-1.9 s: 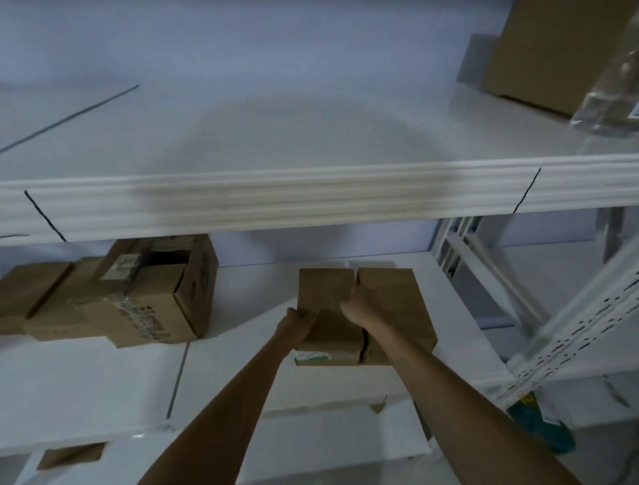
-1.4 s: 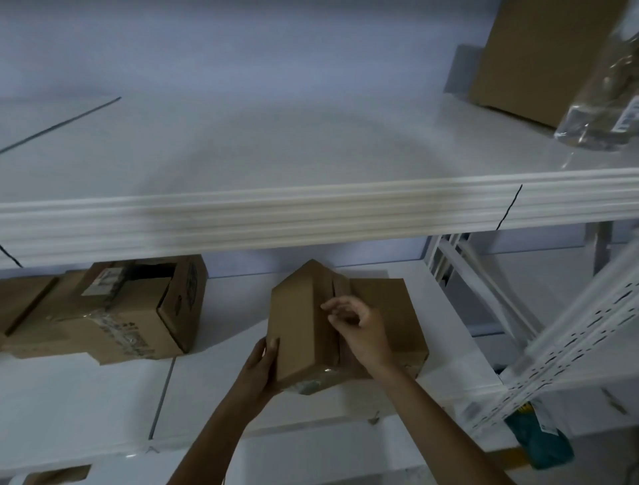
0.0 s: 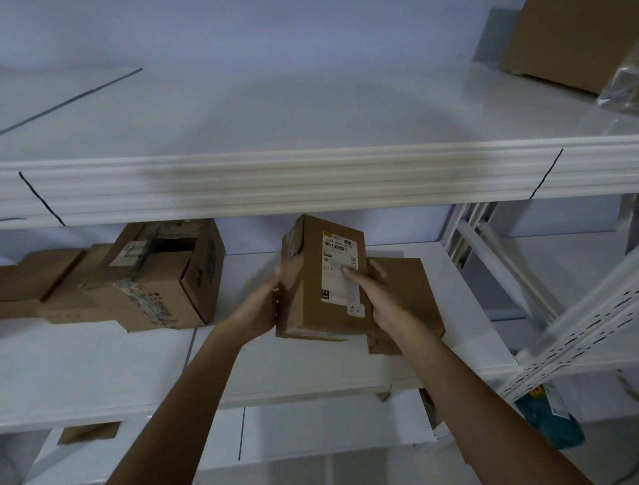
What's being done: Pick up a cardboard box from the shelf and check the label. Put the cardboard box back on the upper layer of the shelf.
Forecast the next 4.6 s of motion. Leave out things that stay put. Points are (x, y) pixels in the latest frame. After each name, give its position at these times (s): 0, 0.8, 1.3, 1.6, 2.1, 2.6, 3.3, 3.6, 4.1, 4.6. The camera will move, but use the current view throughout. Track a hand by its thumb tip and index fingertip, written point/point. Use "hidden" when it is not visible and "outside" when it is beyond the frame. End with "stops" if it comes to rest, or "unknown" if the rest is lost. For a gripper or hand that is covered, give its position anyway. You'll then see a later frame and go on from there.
cardboard box with white label and green-striped tape: (323, 279) (337, 285) (334, 287) (323, 300) (144, 418) outside outside outside outside outside
left hand: (289, 263)/(306, 287) (313, 303)/(309, 285) (312, 301)/(308, 287) (301, 318)/(299, 299) outside/(105, 415) unknown
right hand: (340, 271)/(360, 261) (361, 275)/(367, 259) (363, 279)/(365, 266) (354, 294)/(356, 273) (163, 418)/(176, 375) outside unknown

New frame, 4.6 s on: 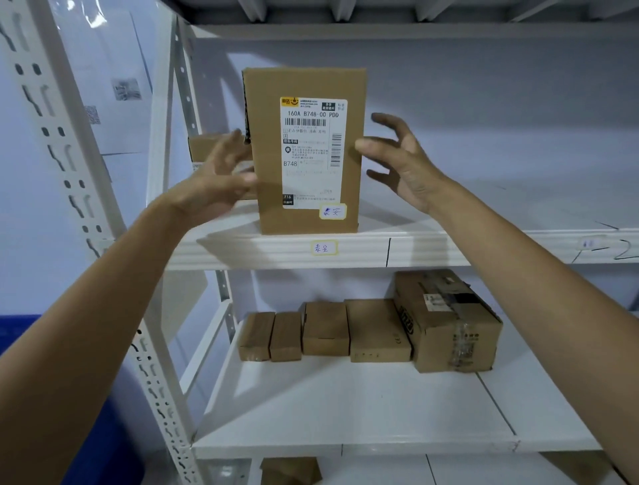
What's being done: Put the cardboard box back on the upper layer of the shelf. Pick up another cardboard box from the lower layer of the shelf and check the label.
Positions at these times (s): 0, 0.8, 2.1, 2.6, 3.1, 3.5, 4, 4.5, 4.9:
left hand: (262, 192)/(258, 145) outside outside/(626, 356) outside outside outside outside outside outside
right hand: (353, 149)/(365, 119) outside outside outside outside outside outside outside outside

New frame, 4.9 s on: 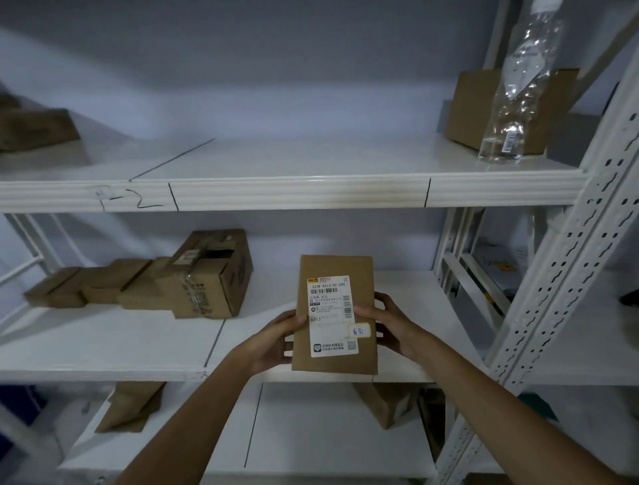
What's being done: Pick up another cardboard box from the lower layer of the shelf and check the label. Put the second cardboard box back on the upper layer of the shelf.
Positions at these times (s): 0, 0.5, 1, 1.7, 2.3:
plain cardboard box with white shipping label: (335, 314) (184, 344) (41, 261) (35, 85) (77, 111)
left hand: (308, 320)/(309, 316) (126, 358)/(161, 342) outside/(16, 275) outside/(28, 80) (6, 130)/(64, 107)
right hand: (349, 312)/(360, 295) (199, 345)/(233, 316) (39, 256)/(116, 222) (52, 95)/(92, 49) (94, 118)/(125, 78)

